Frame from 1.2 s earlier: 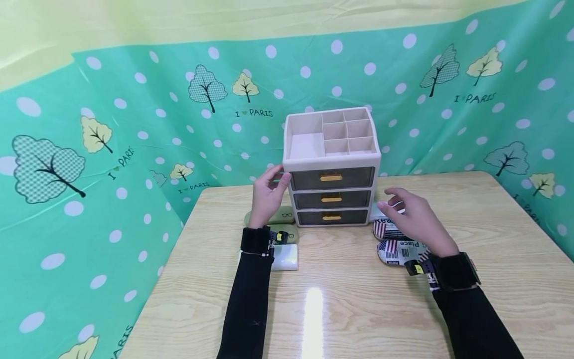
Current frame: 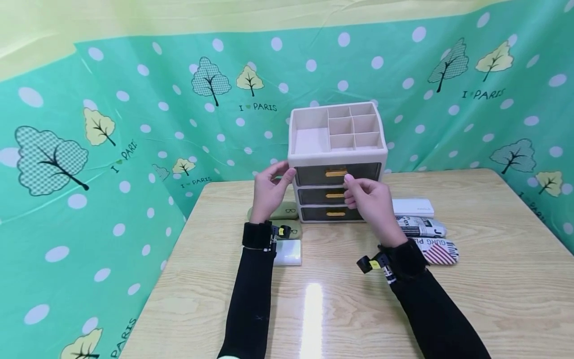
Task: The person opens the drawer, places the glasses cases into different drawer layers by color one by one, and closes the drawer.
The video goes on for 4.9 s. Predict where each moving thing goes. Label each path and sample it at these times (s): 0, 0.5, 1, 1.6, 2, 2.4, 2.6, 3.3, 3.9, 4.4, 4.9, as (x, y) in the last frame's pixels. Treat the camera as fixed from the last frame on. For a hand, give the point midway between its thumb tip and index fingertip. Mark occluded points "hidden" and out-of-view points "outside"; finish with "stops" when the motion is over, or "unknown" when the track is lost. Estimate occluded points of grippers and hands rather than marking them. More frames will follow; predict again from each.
translucent gray drawer with yellow handle: (336, 174) (336, 173) (336, 173) (336, 173) (337, 174) (337, 175) (337, 176) (339, 180) (339, 183) (339, 186) (340, 190)
right hand: (343, 182) (333, 175) (334, 173) (333, 174) (335, 176) (335, 178) (335, 178) (336, 185) (335, 189) (336, 195) (339, 202)

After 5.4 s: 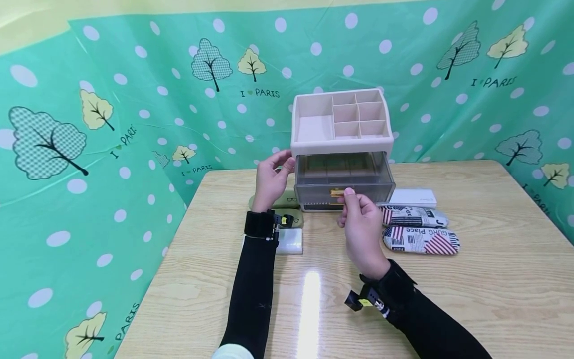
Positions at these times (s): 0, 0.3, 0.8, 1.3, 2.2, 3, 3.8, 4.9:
right hand: (342, 198) (344, 200) (344, 204) (345, 208) (316, 240) (351, 243) (387, 240) (413, 244)

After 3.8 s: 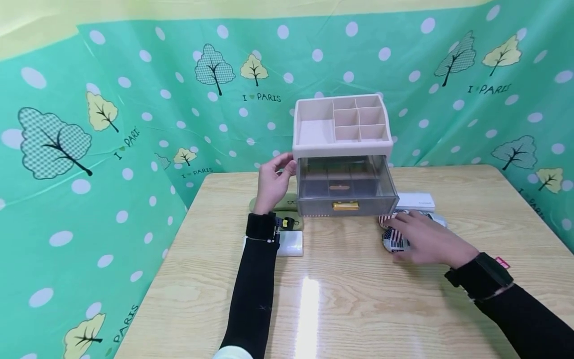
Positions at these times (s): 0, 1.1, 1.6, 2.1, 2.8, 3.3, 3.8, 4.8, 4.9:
newspaper and flag print glasses case: (414, 242) (420, 243) (421, 242) (422, 238) (426, 211) (432, 184) (426, 149) (351, 145) (347, 150)
right hand: (387, 242) (412, 246) (413, 245) (415, 240) (426, 211) (432, 183) (430, 152) (353, 151) (348, 154)

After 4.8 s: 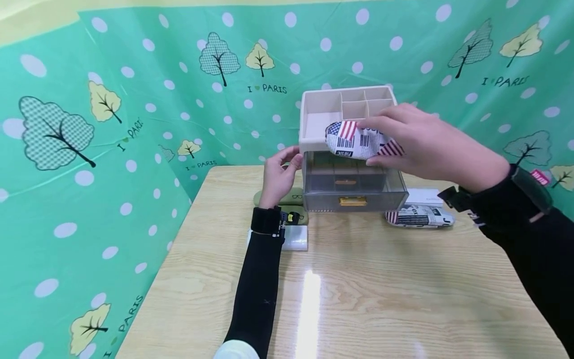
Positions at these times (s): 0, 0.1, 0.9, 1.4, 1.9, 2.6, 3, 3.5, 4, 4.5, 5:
newspaper and flag print glasses case: (364, 141) (359, 146) (345, 175) (343, 180) (343, 182) (344, 182) (343, 181) (342, 174) (343, 169) (343, 164) (344, 162)
right hand: (362, 146) (356, 149) (344, 180) (342, 184) (342, 186) (346, 186) (348, 184) (347, 173) (347, 172) (350, 168) (353, 170)

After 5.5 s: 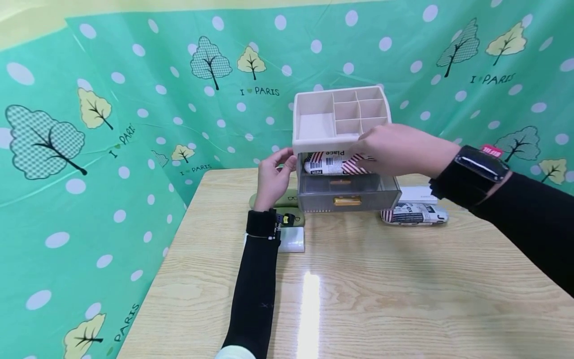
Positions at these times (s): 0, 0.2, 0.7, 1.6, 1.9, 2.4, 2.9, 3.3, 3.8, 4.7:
newspaper and flag print glasses case: (414, 213) (414, 213) (414, 213) (414, 213) (414, 213) (414, 213) (413, 215) (413, 216) (415, 220) (426, 212)
right hand: (350, 164) (365, 148) (401, 130) (403, 182) (397, 194) (396, 210) (398, 216) (398, 220) (400, 222) (413, 212)

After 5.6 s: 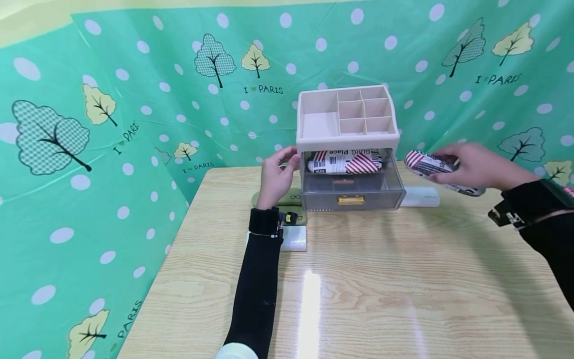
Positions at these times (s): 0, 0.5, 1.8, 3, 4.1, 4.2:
newspaper and flag print glasses case: (444, 174) (447, 150) (388, 126) (346, 164) (342, 183) (342, 183)
right hand: (429, 168) (434, 144) (384, 128) (332, 167) (331, 189) (331, 190)

